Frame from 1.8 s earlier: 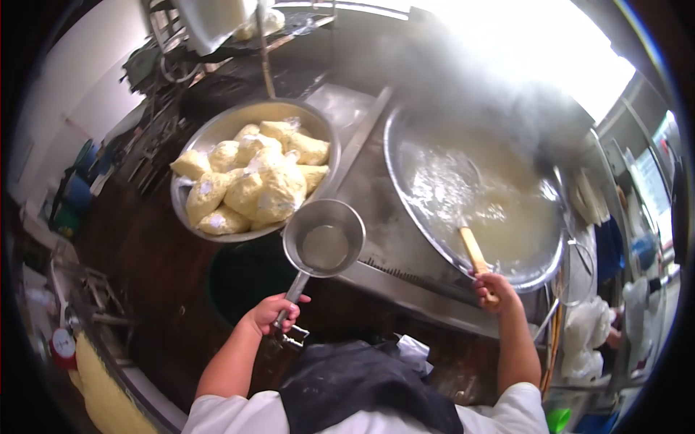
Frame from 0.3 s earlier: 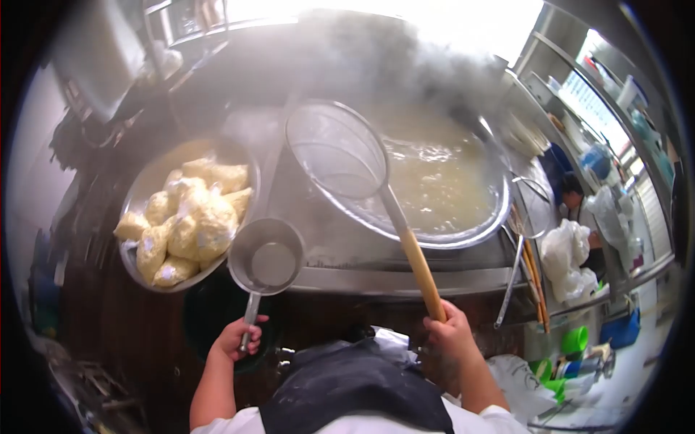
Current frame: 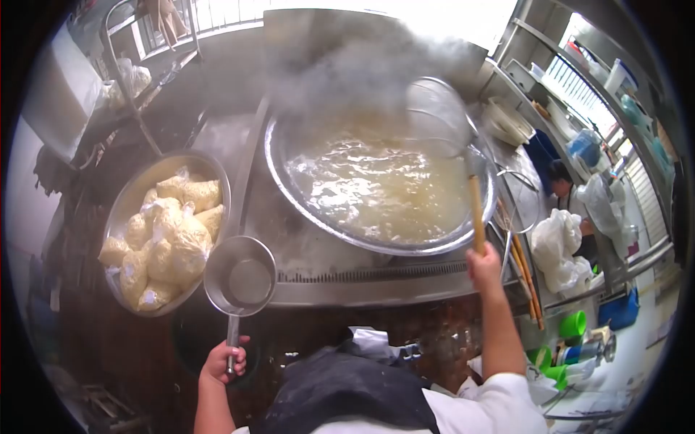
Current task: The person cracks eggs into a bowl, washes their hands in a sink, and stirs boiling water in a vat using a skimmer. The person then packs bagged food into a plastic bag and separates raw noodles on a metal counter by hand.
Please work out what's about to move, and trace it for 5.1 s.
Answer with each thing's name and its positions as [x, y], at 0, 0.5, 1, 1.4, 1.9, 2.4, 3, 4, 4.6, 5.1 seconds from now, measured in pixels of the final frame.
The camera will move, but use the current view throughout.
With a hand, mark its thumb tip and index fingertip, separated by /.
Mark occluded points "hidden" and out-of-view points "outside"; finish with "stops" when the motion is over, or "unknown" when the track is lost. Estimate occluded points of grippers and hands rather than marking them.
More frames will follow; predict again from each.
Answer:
mesh skimmer with wooden handle: [470, 163] [451, 184] [416, 227] [370, 230] [343, 228] [361, 167] [475, 137] [348, 183] [346, 223] [342, 215]
right hand: [468, 250]/[472, 246] [463, 230]/[463, 233] [457, 276]/[453, 277] [430, 313]/[420, 308] [398, 351]/[400, 332] [410, 307]/[413, 289] [478, 192]/[479, 192] [379, 239]/[375, 237] [387, 340]/[390, 325] [404, 338]/[410, 317]

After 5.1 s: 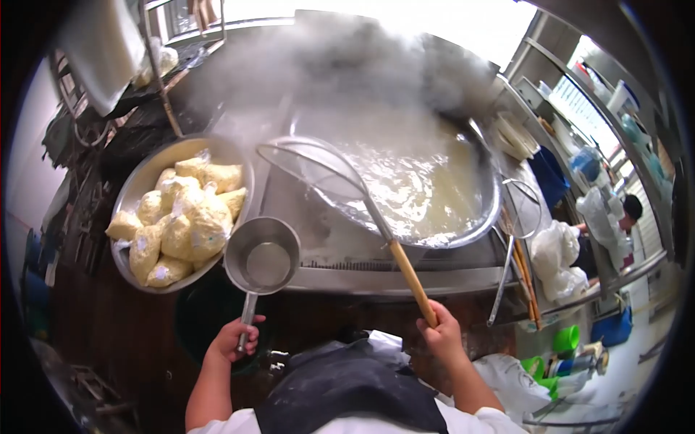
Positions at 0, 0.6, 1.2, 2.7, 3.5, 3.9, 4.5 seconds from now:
mesh skimmer with wooden handle: [368, 202] [506, 160] [422, 180] [352, 207] [467, 195] [435, 222] [383, 225]
right hand: [419, 320]/[425, 301] [494, 210]/[496, 210] [427, 220]/[429, 222] [411, 326]/[417, 307] [472, 242]/[472, 243] [466, 269]/[464, 270] [425, 333]/[419, 324]

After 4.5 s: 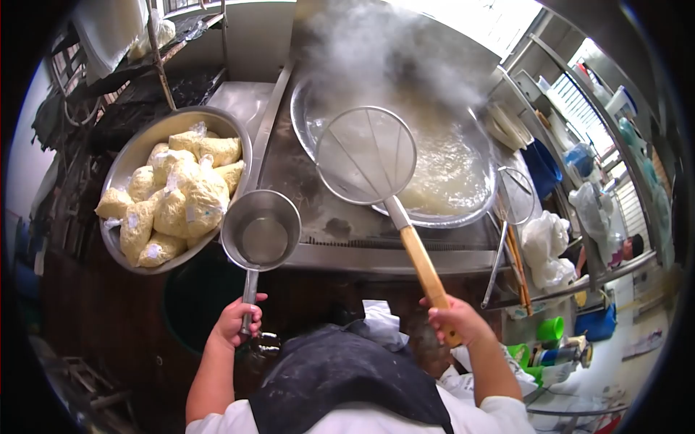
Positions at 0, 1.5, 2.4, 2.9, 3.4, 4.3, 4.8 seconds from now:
mesh skimmer with wooden handle: [391, 201] [438, 132] [378, 165] [370, 197] [382, 206] [513, 225] [505, 218]
steel water dipper with handle: [261, 231] [255, 237] [261, 230] [251, 232] [246, 248] [306, 247] [257, 158]
left hand: [253, 307]/[263, 295] [253, 311]/[262, 301] [248, 303]/[261, 291] [241, 306]/[247, 296] [243, 327]/[246, 313] [308, 340]/[308, 322] [239, 243]/[245, 233]
right hand: [432, 310]/[424, 301] [437, 167]/[435, 167] [410, 235]/[401, 232] [397, 334]/[402, 312] [423, 326]/[426, 308] [486, 255]/[482, 258] [469, 254]/[491, 251]

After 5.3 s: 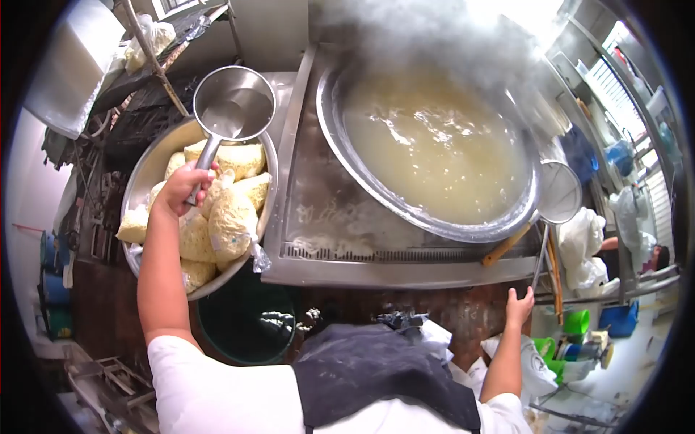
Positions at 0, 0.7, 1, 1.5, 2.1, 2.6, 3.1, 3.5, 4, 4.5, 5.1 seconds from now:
steel water dipper with handle: [233, 105] [247, 104] [245, 109] [240, 148] [288, 167] [375, 179] [354, 166] [366, 189] [414, 204] [309, 190] [311, 196]
clump of noodle scraps: hidden hidden hidden [332, 255] [332, 255] [332, 255] [332, 255] [332, 255] [332, 255] [332, 255] [309, 253]
left hand: [211, 172]/[215, 166] [219, 157]/[220, 151] [208, 168]/[212, 161] [185, 212]/[192, 198] [264, 264]/[267, 249] [333, 267]/[324, 239] [329, 176]/[335, 181] [383, 199]/[387, 195] [369, 257]/[364, 256] [293, 244]/[296, 237] [296, 256]/[297, 247]
right hand: [513, 288]/[531, 285] [506, 297]/[521, 294] [509, 297]/[521, 293] [501, 284]/[512, 279] [452, 276]/[453, 267] [369, 251]/[371, 238] [375, 231]/[381, 214] [410, 249]/[411, 226] [429, 270]/[437, 248] [343, 235]/[342, 230] [324, 249]/[332, 245]

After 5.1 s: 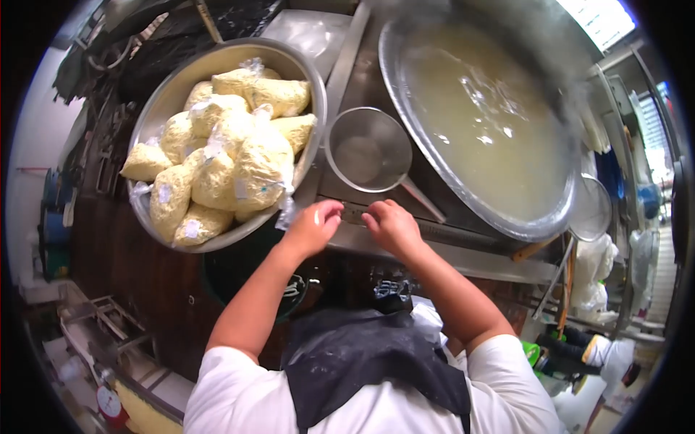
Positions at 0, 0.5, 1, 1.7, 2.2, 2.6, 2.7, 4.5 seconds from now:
clump of noodle scraps: [353, 217] hidden hidden [248, 270] hidden hidden hidden hidden
left hand: [335, 217]/[337, 207] [287, 316]/[284, 306] [301, 371]/[295, 363] [232, 348]/[230, 344] [158, 327]/[160, 327] [179, 339]/[181, 341] [171, 328]/[172, 329] [174, 298]/[187, 299]
right hand: [368, 214]/[377, 210] [316, 210]/[326, 214] [355, 212]/[369, 216] [245, 188]/[258, 244] unknown

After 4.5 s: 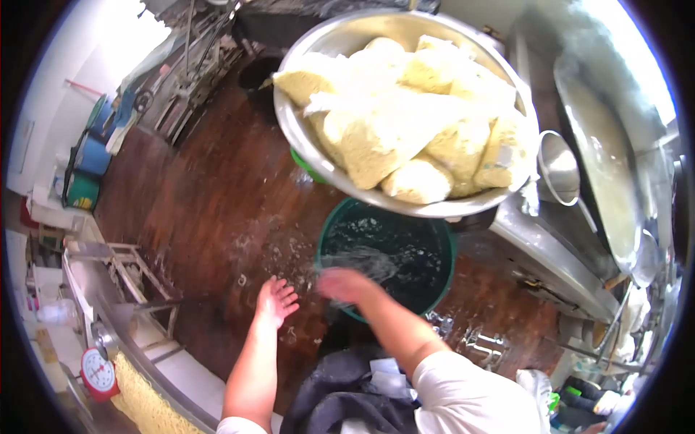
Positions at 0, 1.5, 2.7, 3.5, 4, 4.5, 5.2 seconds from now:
left hand: [271, 275]/[284, 279] [163, 203]/[171, 205] [211, 146]/[211, 146] [249, 106]/[253, 105] [260, 95]/[264, 96] [264, 86]/[271, 89] outside/[334, 3]
right hand: [333, 273]/[327, 276] outside [542, 173]/[548, 177] unknown

